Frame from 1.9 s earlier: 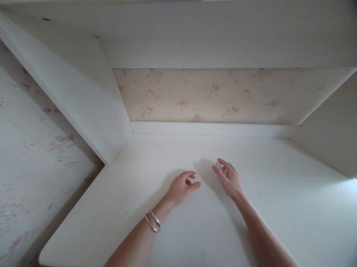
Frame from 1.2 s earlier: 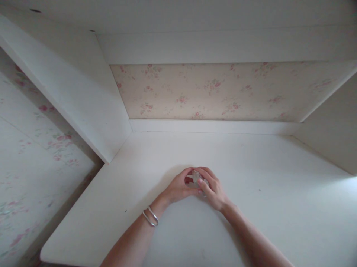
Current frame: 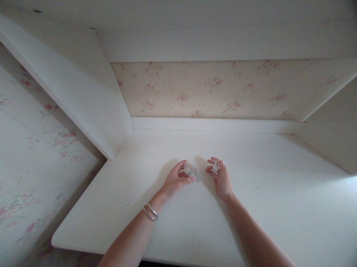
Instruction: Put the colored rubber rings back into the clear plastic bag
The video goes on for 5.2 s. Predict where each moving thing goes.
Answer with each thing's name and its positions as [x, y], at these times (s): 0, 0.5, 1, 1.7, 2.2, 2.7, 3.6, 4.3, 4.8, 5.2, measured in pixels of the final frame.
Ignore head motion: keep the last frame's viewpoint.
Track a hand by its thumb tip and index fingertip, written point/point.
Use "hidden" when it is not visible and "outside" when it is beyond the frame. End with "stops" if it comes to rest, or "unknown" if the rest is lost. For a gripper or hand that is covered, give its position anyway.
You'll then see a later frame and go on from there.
clear plastic bag: [191, 171] [155, 145] [149, 141] [175, 166] [192, 177] [193, 180] [192, 182] [194, 175] [272, 168] [276, 168]
bunch of colored rubber rings: [189, 171] [153, 147] [156, 143] [151, 145] stops
small clear plastic piece with white label: [215, 168] [211, 170] [209, 170] [200, 167] [197, 189] hidden hidden hidden hidden hidden
left hand: [194, 179]/[187, 162] [161, 150]/[150, 140] [144, 147]/[149, 133] [180, 182]/[171, 161] [196, 199]/[188, 172] [187, 185]/[190, 174] [187, 182]/[187, 174] [190, 188]/[183, 171] [190, 189]/[194, 186] [191, 191]/[195, 190]
right hand: [221, 163]/[211, 159] [216, 166]/[207, 163] [212, 166]/[204, 164] [201, 170]/[199, 160] [191, 197]/[186, 174] [188, 199]/[185, 176] [203, 177]/[197, 176] [210, 186]/[207, 178] [286, 175]/[288, 173] unknown

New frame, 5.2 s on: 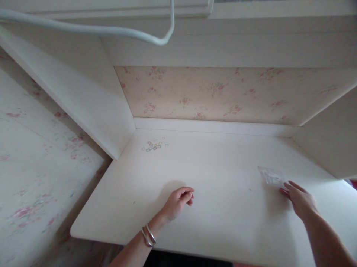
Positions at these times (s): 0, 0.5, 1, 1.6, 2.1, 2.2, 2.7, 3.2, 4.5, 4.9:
bunch of colored rubber rings: [153, 146] [153, 146] [153, 146] [153, 146] [153, 146] [153, 146] [153, 146] [154, 145] [197, 163] [190, 167]
left hand: [192, 193]/[195, 191] [195, 195]/[198, 195] [193, 193]/[196, 198] [194, 193]/[196, 197] [193, 193]/[196, 197] [194, 193]/[197, 197] [181, 184]/[183, 185] [152, 146]/[147, 142] [198, 165]/[200, 161] [172, 181]/[173, 172]

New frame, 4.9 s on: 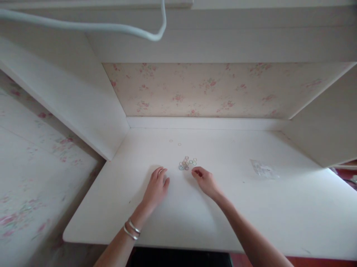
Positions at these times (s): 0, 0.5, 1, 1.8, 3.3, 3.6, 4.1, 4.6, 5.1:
blue rubber ring: hidden hidden hidden hidden [183, 165] [182, 165] [180, 169] [178, 186] [179, 183]
left hand: [168, 178]/[168, 170] [166, 197]/[168, 188] [166, 195]/[169, 188] [182, 168]/[183, 169] [182, 167]/[183, 167] [181, 166]/[182, 166] [179, 171]/[181, 171] [177, 189]/[181, 189] [176, 190]/[181, 183]
right hand: [193, 172]/[191, 173] [169, 146]/[168, 141] [179, 153]/[177, 151] [207, 183]/[202, 183] [204, 183]/[200, 184] [204, 183]/[200, 184] [203, 183]/[199, 184] [193, 180]/[191, 178] [183, 168]/[182, 169]

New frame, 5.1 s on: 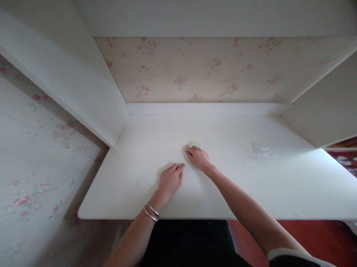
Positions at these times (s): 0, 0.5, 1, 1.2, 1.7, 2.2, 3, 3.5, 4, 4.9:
blue rubber ring: [187, 151] [188, 151] [184, 164] [183, 165] hidden hidden hidden hidden hidden hidden
left hand: [182, 172]/[185, 165] [181, 171]/[182, 168] [177, 164]/[177, 165] [177, 164]/[177, 165] [181, 157]/[182, 156] [185, 153]/[187, 155] [184, 167]/[186, 168] [184, 165]/[186, 166] stops
right hand: [187, 152]/[186, 153] [191, 153]/[188, 154] [189, 167]/[185, 168] [187, 168]/[184, 169] [187, 167]/[184, 169] [195, 160]/[192, 161] [196, 160]/[192, 161] [195, 161]/[192, 162] [193, 156]/[190, 154] [196, 154]/[193, 154]

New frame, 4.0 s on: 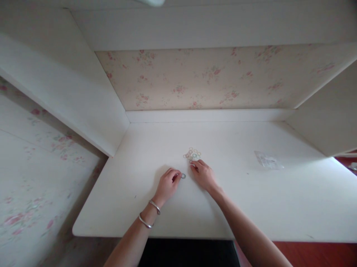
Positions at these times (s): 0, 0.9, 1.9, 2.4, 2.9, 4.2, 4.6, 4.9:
purple rubber ring: [191, 162] [191, 162] [191, 162] [191, 162] [193, 163] [183, 174] hidden hidden
left hand: [181, 174]/[182, 177] [181, 176]/[182, 178] [175, 171]/[176, 172] [188, 170]/[189, 171] [193, 165]/[194, 167] [182, 177]/[185, 177] [180, 174]/[181, 175] [177, 173]/[177, 174]
right hand: [193, 166]/[190, 164] [196, 164]/[193, 164] [187, 179]/[182, 179] [199, 173]/[196, 173] [200, 173]/[195, 173] [197, 173]/[194, 174] [199, 168]/[196, 168] [204, 157]/[199, 153]

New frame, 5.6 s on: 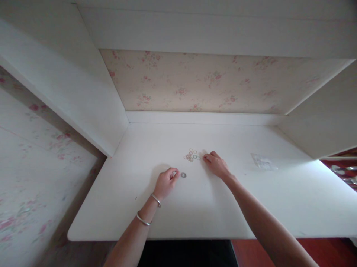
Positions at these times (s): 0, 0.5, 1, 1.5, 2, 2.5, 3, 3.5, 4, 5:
yellow rubber ring: [202, 157] [195, 171] [188, 174] stops
yellow rubber ring: hidden hidden hidden [190, 158] [190, 158] [187, 160] [190, 173] stops
left hand: [179, 173]/[179, 175] [180, 173]/[180, 175] [181, 172]/[180, 173] [190, 162]/[190, 162] [191, 161]/[191, 161] [188, 162]/[188, 162] [191, 174]/[191, 176] [188, 170]/[188, 172] [177, 170]/[176, 170] [188, 168]/[188, 166]
right hand: [205, 158]/[203, 158] [198, 172]/[195, 173] [192, 176]/[189, 177] [200, 171]/[197, 172] [201, 171]/[197, 171] [201, 171]/[197, 172] [201, 171]/[197, 172] [201, 171]/[197, 172] [194, 164]/[191, 164] [171, 219]/[158, 216]

